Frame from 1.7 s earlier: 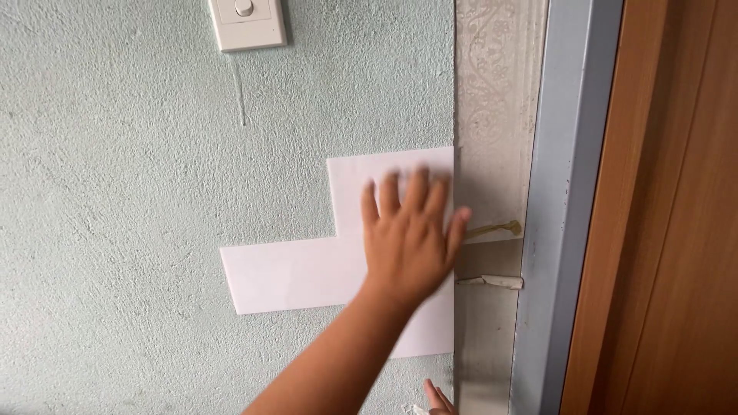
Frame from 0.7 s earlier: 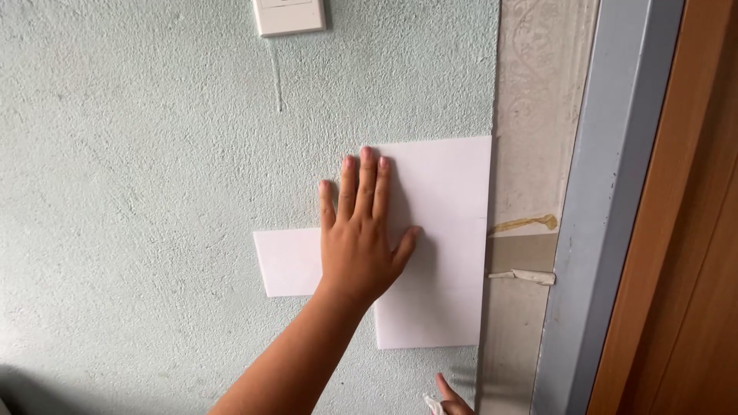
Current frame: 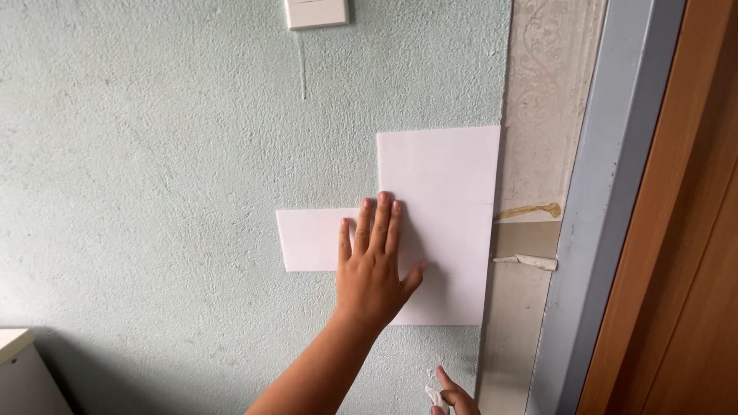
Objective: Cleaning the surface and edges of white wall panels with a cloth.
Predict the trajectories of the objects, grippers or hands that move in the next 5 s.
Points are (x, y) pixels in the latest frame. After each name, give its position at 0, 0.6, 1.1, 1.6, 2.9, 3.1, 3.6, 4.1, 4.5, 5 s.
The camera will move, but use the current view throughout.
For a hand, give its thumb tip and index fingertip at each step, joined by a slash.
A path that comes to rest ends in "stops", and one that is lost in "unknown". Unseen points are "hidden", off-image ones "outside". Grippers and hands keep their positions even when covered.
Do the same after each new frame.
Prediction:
small crumpled white tissue: (437, 399) (440, 397) (441, 397) (445, 396) (471, 393) (473, 388) (467, 385) (477, 390) (476, 390) (455, 381)
left hand: (426, 260)/(392, 201) (337, 275)/(293, 226) (352, 268)/(305, 218) (436, 306)/(406, 232) (487, 267)/(479, 225) (478, 273)/(475, 233) (470, 327)/(460, 271) (475, 267)/(468, 229) (460, 263)/(456, 230) (412, 272)/(382, 224)
right hand: (429, 405)/(433, 401) (431, 411)/(434, 405) (438, 405)/(443, 402) (443, 408)/(446, 403) (468, 403)/(464, 399) (469, 399)/(466, 394) (463, 398)/(461, 382) (476, 397)/(474, 392) (474, 396)/(475, 389) (452, 389)/(457, 384)

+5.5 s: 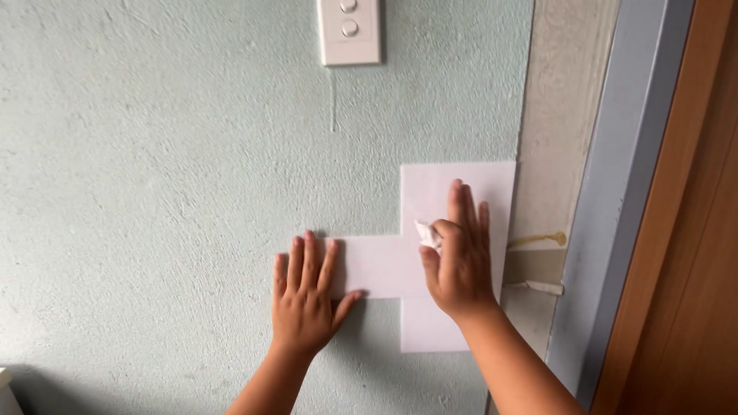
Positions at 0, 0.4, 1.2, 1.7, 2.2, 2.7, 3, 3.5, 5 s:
small crumpled white tissue: (428, 235) (405, 207) (477, 148) (522, 176) (418, 274) (452, 315) (429, 290) (428, 282) (372, 255)
left hand: (363, 294)/(333, 243) (355, 298)/(326, 253) (350, 298)/(323, 255) (350, 296)/(323, 252) (349, 295)/(324, 252) (348, 295)/(325, 253) (347, 292)/(324, 252) (344, 298)/(326, 254) (341, 300)/(316, 262)
right hand: (425, 250)/(433, 236) (399, 217)/(410, 203) (480, 158)/(481, 147) (516, 182)/(522, 169) (413, 275)/(422, 260) (455, 329)/(470, 317) (421, 299)/(433, 305) (423, 291)/(435, 298) (373, 259)/(376, 261)

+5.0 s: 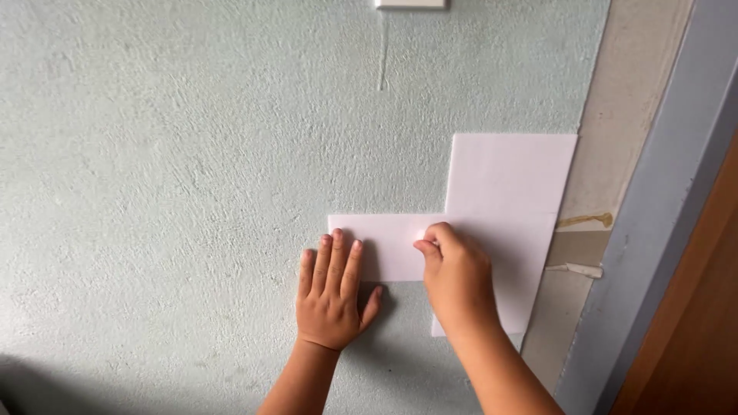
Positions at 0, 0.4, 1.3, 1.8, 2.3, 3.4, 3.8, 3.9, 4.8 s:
small crumpled white tissue: (422, 235) (374, 218) (354, 249) (343, 266) (364, 259) (365, 260) (352, 258) (337, 260) (431, 243)
left hand: (380, 280)/(357, 241) (375, 277)/(328, 237) (379, 304)/(305, 249) (356, 302)/(317, 260) (355, 296)/(338, 271) (353, 294)/(331, 283) (355, 296)/(338, 272) (355, 297)/(331, 274) (354, 296)/(337, 262)
right hand: (423, 239)/(428, 241) (366, 227)/(381, 229) (329, 227)/(339, 237) (353, 276)/(349, 264) (370, 266)/(373, 266) (372, 268)/(372, 263) (358, 266)/(357, 259) (348, 268)/(345, 262) (428, 248)/(429, 248)

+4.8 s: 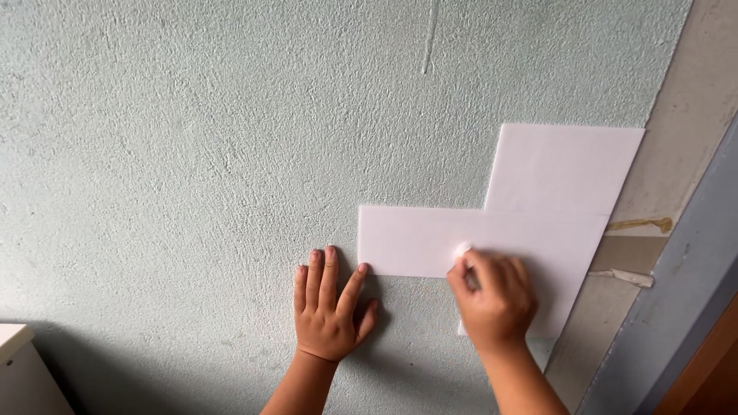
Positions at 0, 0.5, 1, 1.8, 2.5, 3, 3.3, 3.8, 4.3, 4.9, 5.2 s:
small crumpled white tissue: (462, 250) (486, 257) (498, 268) (570, 238) (550, 210) (563, 218) (536, 258) (524, 113) (536, 127) (642, 143) (643, 189)
left hand: (377, 299)/(362, 263) (376, 299)/(361, 262) (377, 297)/(362, 261) (375, 296)/(359, 260) (376, 301)/(359, 262) (373, 302)/(354, 264) (370, 302)/(353, 265) (370, 304)/(354, 266) (368, 308)/(353, 270) (365, 307)/(347, 269) (363, 306)/(344, 269)
right hand: (459, 255)/(461, 256) (484, 261)/(486, 258) (505, 266)/(505, 267) (561, 242)/(561, 244) (545, 227)/(551, 225) (575, 228)/(578, 226) (546, 254)/(547, 256) (532, 108)/(534, 118) (532, 134)/(542, 130) (631, 153)/(643, 147) (633, 194)/(641, 192)

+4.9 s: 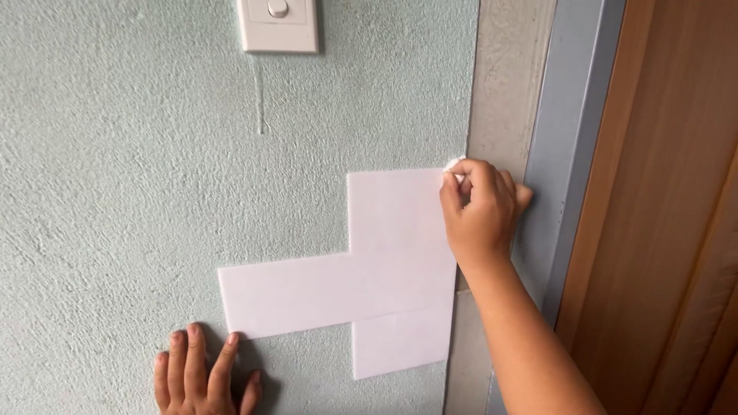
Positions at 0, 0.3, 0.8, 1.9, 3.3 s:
small crumpled white tissue: (454, 168) (466, 205) (464, 188) (457, 235) (463, 278)
right hand: (451, 177)/(455, 172) (461, 211)/(465, 208) (466, 199)/(470, 192) (456, 250)/(458, 241) (468, 281)/(469, 238)

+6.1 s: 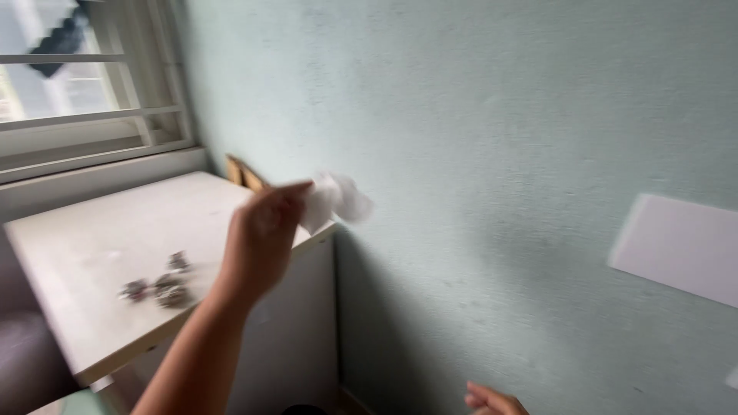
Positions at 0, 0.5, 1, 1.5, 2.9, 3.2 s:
white wet wipe cloth: (334, 201) outside outside outside outside outside
left hand: (299, 200)/(307, 182) outside outside outside outside (547, 402)/outside
right hand: (478, 409)/(472, 385) outside outside outside outside outside

